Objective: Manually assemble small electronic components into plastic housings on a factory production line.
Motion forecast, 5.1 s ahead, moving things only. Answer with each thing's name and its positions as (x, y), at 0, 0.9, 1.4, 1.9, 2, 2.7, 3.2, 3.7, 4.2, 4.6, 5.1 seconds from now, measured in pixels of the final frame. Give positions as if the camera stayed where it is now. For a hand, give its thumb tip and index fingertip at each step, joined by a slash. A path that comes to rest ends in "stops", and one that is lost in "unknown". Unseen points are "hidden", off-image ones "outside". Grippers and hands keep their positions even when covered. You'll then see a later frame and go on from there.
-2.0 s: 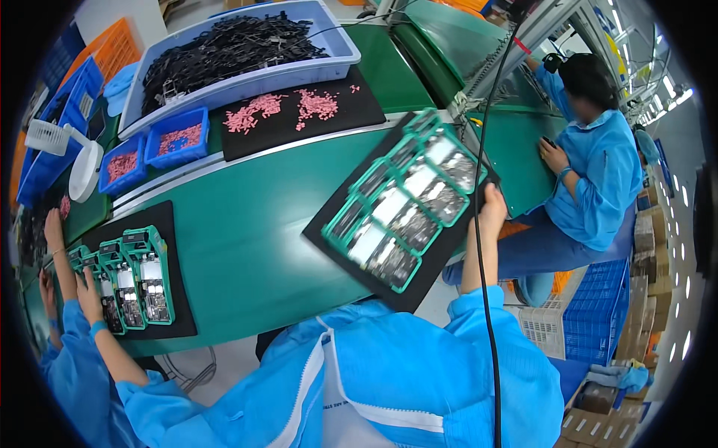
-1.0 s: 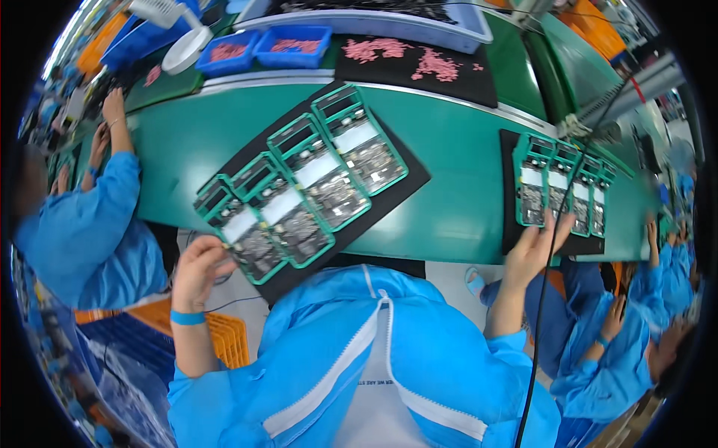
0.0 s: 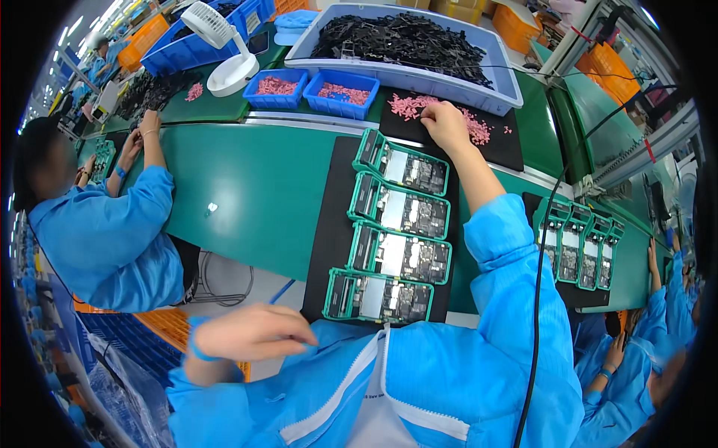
left hand: (302, 350)/(311, 342) (404, 107)/(399, 102) (429, 149)/(427, 148) (429, 168)/(428, 167) (429, 168)/(427, 167) (410, 178)/(424, 178) (409, 183)/(419, 184) (413, 182)/(418, 181) (434, 142)/(436, 141) (451, 127)/(452, 127) (452, 123)/(452, 122)
right hand: (424, 120)/(425, 116) (458, 164)/(462, 165) (463, 175)/(465, 175) (466, 178)/(468, 178) (466, 179)/(468, 178) (439, 214)/(441, 211) (430, 220)/(431, 217) (436, 222)/(430, 216) (448, 230)/(436, 218) (473, 191)/(465, 178) (467, 127)/(468, 125)

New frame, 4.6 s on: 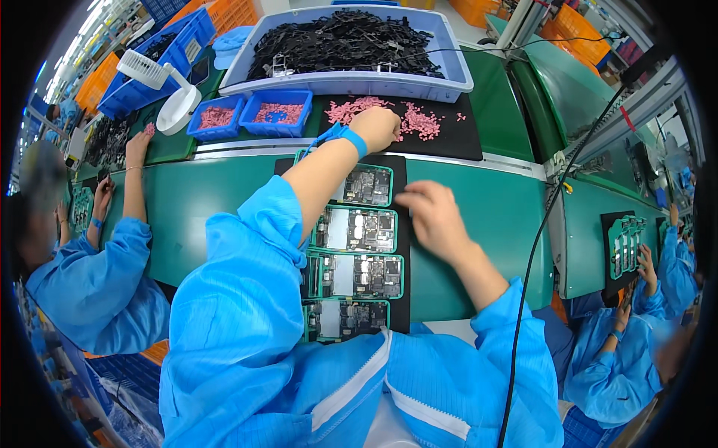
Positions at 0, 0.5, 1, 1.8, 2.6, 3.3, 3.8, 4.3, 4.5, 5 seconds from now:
left hand: (392, 137)/(394, 135) (392, 132)/(393, 130) (393, 137)/(393, 133) (377, 159)/(375, 160) (363, 184)/(362, 183) (357, 189)/(356, 187) (386, 147)/(388, 143) (395, 137)/(391, 136) (393, 141)/(391, 140) (390, 201)/(388, 196)
right hand: (416, 211)/(403, 199) (410, 133)/(411, 131) (416, 166)/(418, 165) (414, 194)/(416, 191) (402, 211)/(405, 210) (376, 231)/(376, 229) (403, 190)/(396, 183) (407, 138)/(409, 135) (410, 142)/(412, 139) (406, 230)/(409, 229)

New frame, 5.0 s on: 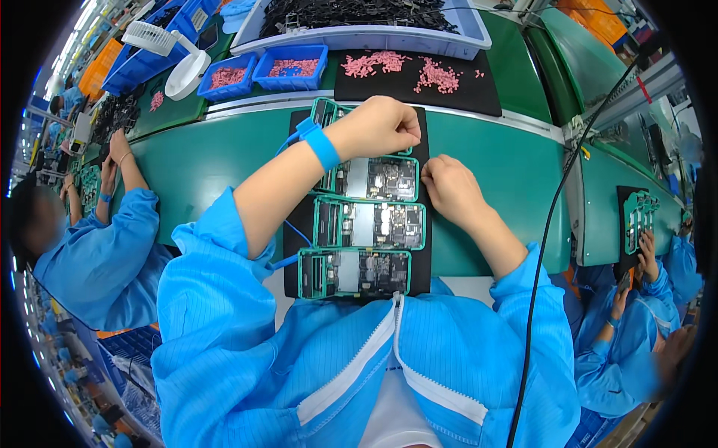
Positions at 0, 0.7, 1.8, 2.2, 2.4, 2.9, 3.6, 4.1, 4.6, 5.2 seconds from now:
black tray with four green housings: (359, 202) (359, 202) (359, 202) (359, 202) (359, 202) (359, 202) (359, 202) (359, 202) (384, 207) (403, 211)
left hand: (412, 143)/(409, 139) (403, 220)/(397, 216) (381, 212)/(384, 201) (283, 154)/(283, 147) (280, 157)/(282, 152) stops
right hand: (427, 176)/(430, 175) (430, 190)/(431, 189) (404, 258)/(406, 257) (386, 277)/(387, 276) (380, 278)/(381, 277) (390, 288)/(381, 276) (388, 229)/(387, 229) (399, 241)/(385, 231) (412, 148)/(418, 150) (489, 187)/(485, 184)

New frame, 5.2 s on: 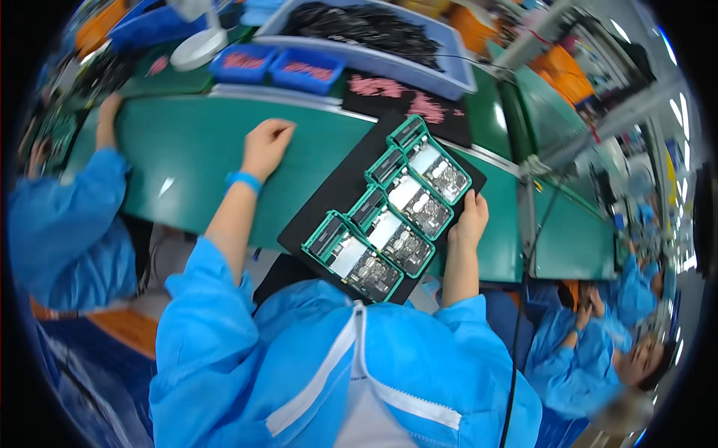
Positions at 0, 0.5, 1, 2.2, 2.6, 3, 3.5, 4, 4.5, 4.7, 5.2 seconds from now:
black tray with four green housings: (387, 211) (523, 225) (586, 239) stops
left hand: (293, 129)/(293, 127) (300, 118)/(301, 117) (303, 126)/(304, 118) (431, 96)/(431, 94) (431, 99)/(429, 95) (430, 96)/(428, 95) (433, 94)/(431, 94) (437, 124)/(432, 119) (456, 133)/(451, 126) (458, 133)/(452, 126) (459, 128)/(451, 124)
right hand: (474, 191)/(470, 189) (565, 261)/(561, 258) (525, 217)/(537, 211) (443, 105)/(447, 106) (447, 106)/(449, 107) (447, 108)/(448, 108) (458, 99)/(461, 97) (462, 127)/(463, 129) (442, 128)/(451, 129) stops

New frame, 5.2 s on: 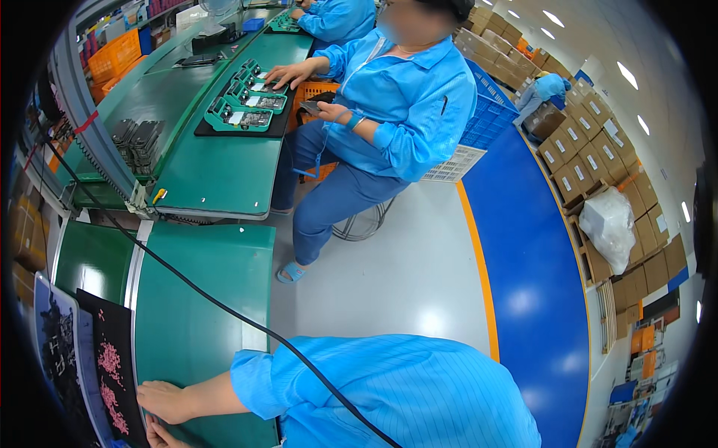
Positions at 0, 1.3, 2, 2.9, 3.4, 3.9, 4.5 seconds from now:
left hand: (152, 424)/(150, 420) (162, 443)/(162, 440) (167, 447)/(167, 445) unknown
right hand: (157, 414)/(150, 404) (160, 432)/(159, 429) (165, 435)/(164, 433) outside/(186, 444) outside/(185, 445) (181, 447)/(180, 443) (178, 446)/(178, 442)

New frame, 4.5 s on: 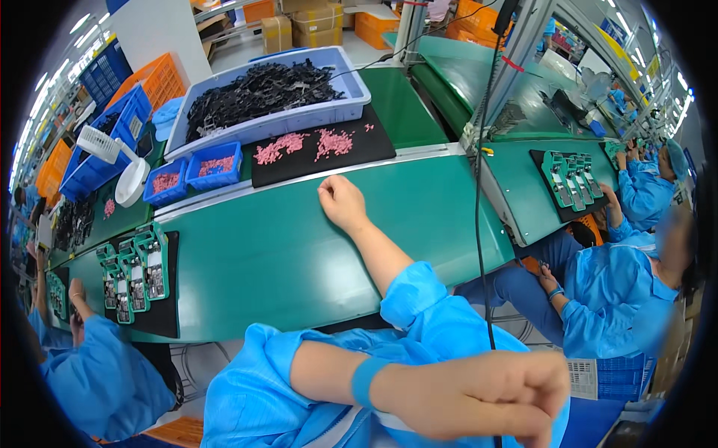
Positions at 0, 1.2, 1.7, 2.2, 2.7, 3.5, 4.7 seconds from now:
black tray with four green housings: (137, 276) (137, 276) (143, 288) (200, 302) (267, 307) (275, 286) (274, 269)
left hand: (532, 420)/(539, 420) (101, 296)/(102, 297) (105, 280)/(106, 282) (144, 305)/(147, 306) (261, 391)/(264, 387) (157, 364)/(152, 363) (286, 227)/(283, 227)
right hand: (321, 191)/(324, 191) (311, 206)/(316, 208) (310, 200)/(313, 203) (294, 219)/(295, 221) (302, 207)/(304, 207) (270, 205)/(267, 205) (320, 186)/(313, 182)

